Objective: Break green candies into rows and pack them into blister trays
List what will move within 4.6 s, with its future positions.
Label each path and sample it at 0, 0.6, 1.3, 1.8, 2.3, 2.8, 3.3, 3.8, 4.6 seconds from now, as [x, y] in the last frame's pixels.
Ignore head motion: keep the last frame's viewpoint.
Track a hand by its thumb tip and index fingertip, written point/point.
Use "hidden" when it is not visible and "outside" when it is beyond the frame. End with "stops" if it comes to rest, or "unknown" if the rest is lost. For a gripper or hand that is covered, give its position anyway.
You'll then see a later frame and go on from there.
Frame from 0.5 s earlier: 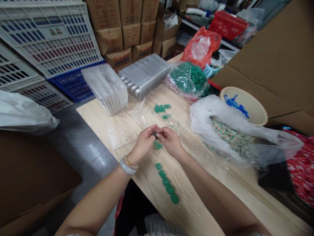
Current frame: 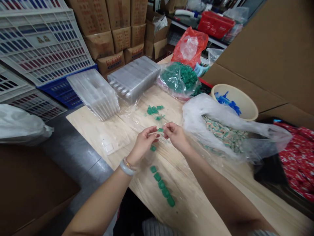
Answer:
green square candy: [160, 130] [160, 130] [149, 137] [148, 132] [148, 136] [148, 140] [143, 141] stops
green square candy: hidden hidden hidden hidden hidden hidden hidden [162, 107] [160, 115]
green square candy: hidden hidden hidden hidden hidden hidden hidden [159, 106] [157, 114]
left hand: [158, 134]/[158, 128] [159, 133]/[162, 127] [154, 136]/[150, 140] [153, 134]/[150, 135] [149, 131]/[150, 136] [132, 151]/[134, 149] [137, 140]/[137, 146] [159, 106]/[159, 104] [160, 112]/[159, 113]
right hand: [163, 127]/[165, 129] [166, 126]/[167, 129] [169, 127]/[169, 128] [169, 128]/[164, 128] [163, 131]/[158, 123] [147, 141]/[147, 141] [149, 140]/[151, 138] [164, 107]/[160, 105] [161, 115]/[164, 115]

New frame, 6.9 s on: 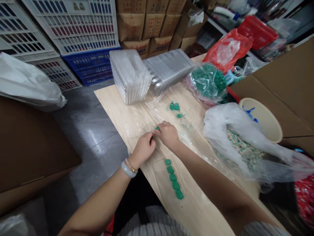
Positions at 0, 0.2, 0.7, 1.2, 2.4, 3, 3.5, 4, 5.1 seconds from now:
green square candy: [158, 128] [159, 128] [169, 140] hidden [167, 137] stops
green square candy: [152, 139] [152, 137] [160, 135] [152, 126] [161, 133] stops
green square candy: hidden hidden hidden hidden [191, 99] [193, 107] [184, 113] [154, 120] hidden
green square candy: hidden hidden hidden hidden [189, 99] [192, 105] [175, 113] [136, 123] [149, 132]
left hand: [153, 141]/[158, 137] [154, 140]/[159, 136] [160, 133]/[164, 130] [147, 139]/[150, 131] [187, 101]/[191, 99] [194, 102]/[193, 102] [176, 111]/[176, 109] [139, 124]/[140, 121] [148, 130]/[149, 125]
right hand: [156, 131]/[158, 130] [158, 132]/[158, 129] [162, 139]/[160, 134] [155, 127]/[151, 125] [190, 102]/[187, 97] [196, 106]/[193, 107] [188, 114]/[184, 110] [154, 121]/[150, 119] [152, 132]/[147, 128]

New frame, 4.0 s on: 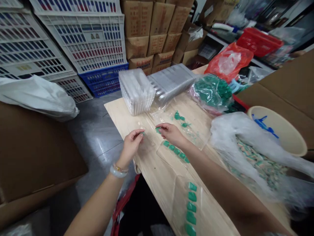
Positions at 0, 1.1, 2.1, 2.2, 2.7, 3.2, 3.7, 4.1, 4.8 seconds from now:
green square candy: [158, 130] hidden hidden hidden [156, 141] stops
green square candy: [142, 133] [154, 143] [146, 136] [149, 137] hidden hidden hidden hidden hidden
green square candy: hidden hidden hidden hidden [185, 117] [193, 112] [190, 108] [195, 111] [197, 118]
left hand: [145, 134]/[145, 131] [153, 141]/[153, 136] [145, 139]/[147, 133] [145, 140]/[147, 133] [177, 117]/[180, 116] [189, 114]/[192, 109] [191, 108]/[190, 109] [189, 115]/[192, 109] [182, 121]/[180, 123]
right hand: [158, 132]/[155, 129] [157, 142]/[151, 139] [151, 137]/[150, 137] [149, 139]/[149, 136] [190, 118]/[185, 117] [194, 111]/[194, 110] [190, 108]/[190, 107] [195, 111]/[195, 111] [198, 118]/[199, 117]

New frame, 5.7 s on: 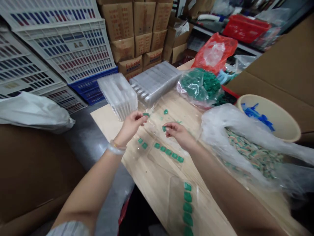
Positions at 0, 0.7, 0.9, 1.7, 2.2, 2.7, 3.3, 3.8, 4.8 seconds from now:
green square candy: [164, 128] [131, 135] [132, 136] hidden hidden hidden hidden hidden [135, 138]
green square candy: [146, 115] [122, 136] [121, 136] [143, 129] [146, 129] [159, 125] [172, 124] [128, 132] hidden
left hand: [148, 118]/[146, 120] [124, 136]/[125, 139] [122, 136]/[123, 137] [140, 129]/[140, 130] [143, 127]/[145, 129] [161, 130]/[163, 127] [157, 124]/[161, 116] [124, 141]/[123, 129] [134, 132]/[135, 130]
right hand: [165, 129]/[163, 128] [133, 137]/[131, 136] [132, 137]/[130, 131] [163, 124]/[160, 124] [162, 126]/[158, 124] [162, 125]/[159, 124] [175, 124]/[174, 122] [130, 132]/[125, 131] [166, 114]/[166, 112]

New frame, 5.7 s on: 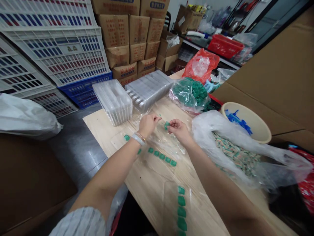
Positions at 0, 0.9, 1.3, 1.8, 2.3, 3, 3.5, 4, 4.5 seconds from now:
green square candy: [167, 125] [122, 132] stops
green square candy: [165, 130] [165, 130] [165, 130] [165, 130] [165, 130] [171, 127] [173, 123] [168, 122] [172, 123]
left hand: [160, 118]/[159, 120] [116, 142]/[114, 135] [119, 145]/[117, 136] [120, 144]/[119, 135] [119, 138]/[122, 132] [148, 130]/[149, 124] [175, 125]/[175, 121] [169, 121]/[168, 120] [172, 121]/[170, 124]
right hand: [166, 127]/[170, 125] [123, 134]/[121, 132] [124, 134]/[122, 132] [122, 134]/[121, 133] [128, 126]/[125, 124] [171, 130]/[168, 128] [175, 124]/[172, 123] [173, 127]/[170, 129] [172, 126]/[170, 122]

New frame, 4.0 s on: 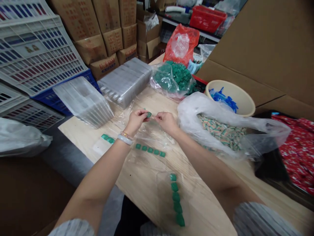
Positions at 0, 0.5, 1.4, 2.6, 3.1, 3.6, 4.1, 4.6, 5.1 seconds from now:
green square candy: [149, 115] [152, 116] [175, 128] [170, 131] [179, 136] [211, 158] [195, 161] [191, 158] [195, 159]
clear plastic blister tray: hidden hidden [208, 168] [208, 168] [208, 168] [208, 168] [208, 168] [208, 168] [207, 186]
left hand: [149, 114]/[149, 113] [151, 113]/[150, 116] [161, 123]/[161, 125] [167, 130]/[171, 129] [175, 134]/[176, 131] [162, 122]/[162, 124] [177, 132]/[175, 132] [187, 158]/[188, 162] [195, 161]/[193, 157]
right hand: [155, 119]/[153, 121] [153, 118]/[151, 114] [175, 127]/[175, 125] [173, 130]/[173, 128] [179, 140]/[178, 134] [210, 158]/[209, 153] [194, 162]/[191, 159] [186, 160]/[187, 157] [226, 167]/[223, 166]

